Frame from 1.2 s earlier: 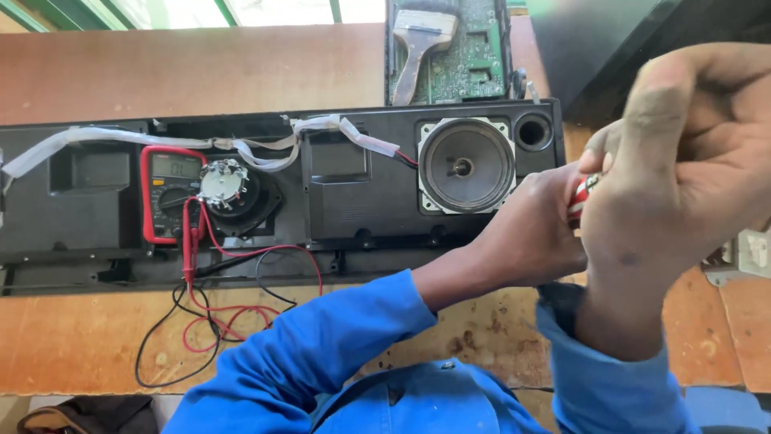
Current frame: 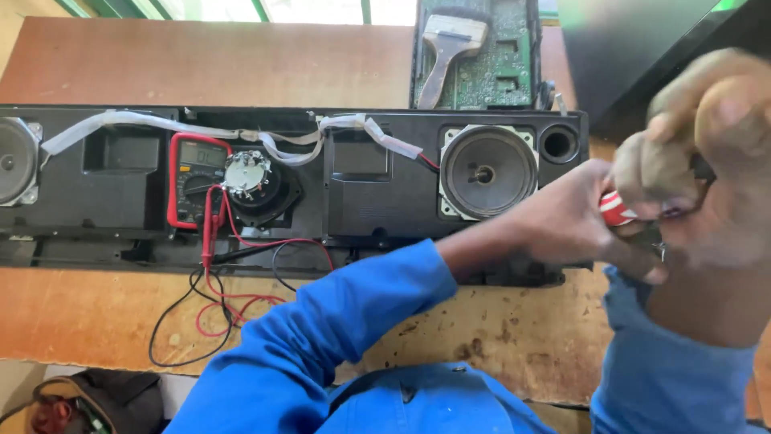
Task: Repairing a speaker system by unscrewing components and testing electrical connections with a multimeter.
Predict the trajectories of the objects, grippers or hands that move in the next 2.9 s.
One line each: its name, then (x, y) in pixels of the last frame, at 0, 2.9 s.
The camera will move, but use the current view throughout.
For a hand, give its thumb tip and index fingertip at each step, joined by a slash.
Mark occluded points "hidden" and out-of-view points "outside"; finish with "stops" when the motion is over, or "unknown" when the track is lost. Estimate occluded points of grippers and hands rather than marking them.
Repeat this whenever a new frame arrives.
left hand: (661, 282)/(663, 235) (256, 196)/(250, 199)

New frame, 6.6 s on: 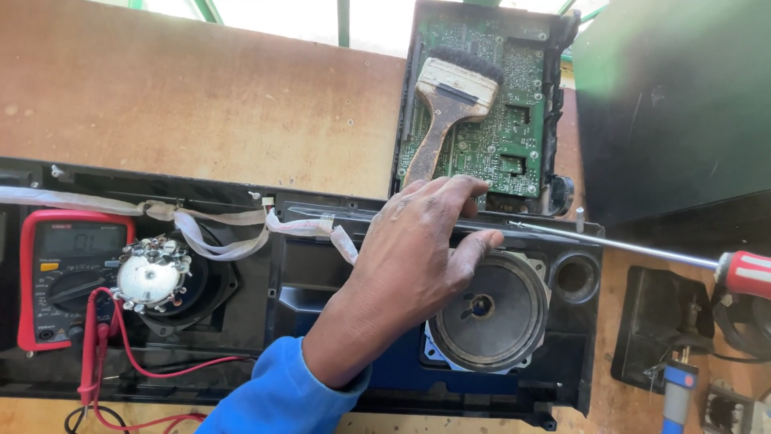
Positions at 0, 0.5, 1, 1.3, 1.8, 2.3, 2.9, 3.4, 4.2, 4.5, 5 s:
red and white handled screwdriver: hidden hidden (660, 193) (713, 166) (707, 198) (704, 198) (718, 162) (715, 194) (676, 182) (671, 194) (669, 198)
left hand: (499, 238)/(487, 193) (498, 243)/(484, 199) (512, 237)/(515, 204) (645, 224)/(593, 209) (607, 229)/(590, 217) (575, 232)/(603, 213) (609, 227)/(608, 198) (615, 242)/(565, 234) (583, 229)/(579, 216) (576, 226)/(574, 215) (560, 229)/(568, 219)

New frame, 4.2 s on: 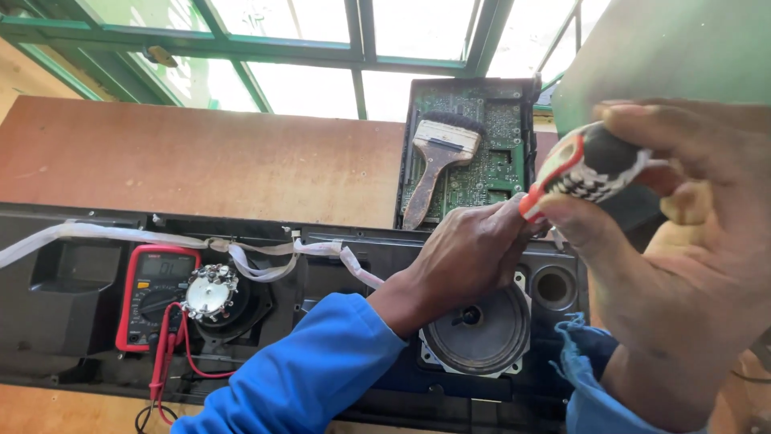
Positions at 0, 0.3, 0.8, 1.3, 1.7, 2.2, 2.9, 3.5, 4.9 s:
red and white handled screwdriver: (564, 178) (560, 187) (561, 190) (576, 196) (570, 188) (602, 188) (612, 176) (621, 149) (603, 188)
left hand: (531, 229)/(528, 220) (529, 229)/(526, 220) (520, 233)/(523, 224) (520, 250)/(547, 220) (533, 237)/(543, 224) (533, 247)/(546, 227) (652, 218)/(621, 160) (642, 224)/(644, 150) (637, 251)/(645, 167)
right hand: (549, 203)/(631, 122) (580, 225)/(636, 132) (595, 211)/(591, 140) (561, 188)/(632, 135) (578, 182)/(624, 120) (551, 177)/(671, 133) (638, 192)/(643, 126) (586, 142)/(664, 90) (619, 141)/(707, 105)

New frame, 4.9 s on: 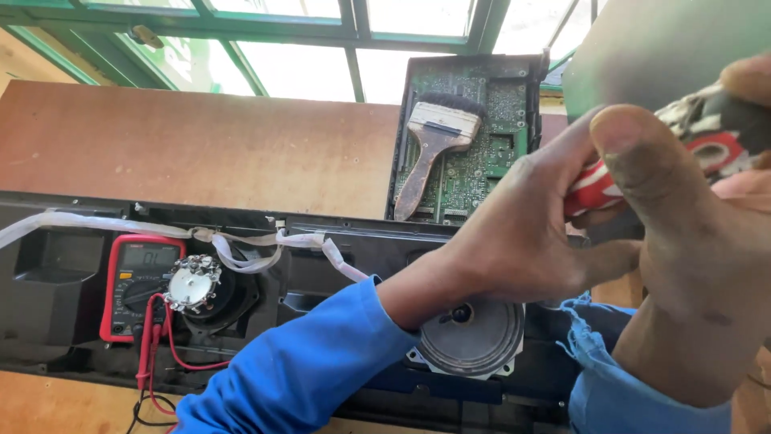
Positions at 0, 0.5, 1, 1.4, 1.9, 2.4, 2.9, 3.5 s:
red and white handled screwdriver: (602, 181) (568, 165) (583, 176) (580, 174) (556, 176) (590, 169) (612, 146) (589, 177)
left hand: (638, 255)/(653, 156) (608, 240)/(625, 177) (607, 245)/(634, 178) (637, 243)/(642, 124) (601, 244)/(620, 187) (607, 240)/(622, 181) (641, 227)/(612, 215) (632, 269)/(651, 197)
right hand: (623, 126)/(733, 80) (572, 188)/(628, 79) (712, 230)/(608, 99) (589, 139)/(652, 61) (586, 183)/(584, 101) (678, 175)/(624, 63) (581, 182)/(576, 73) (635, 199)/(587, 104)

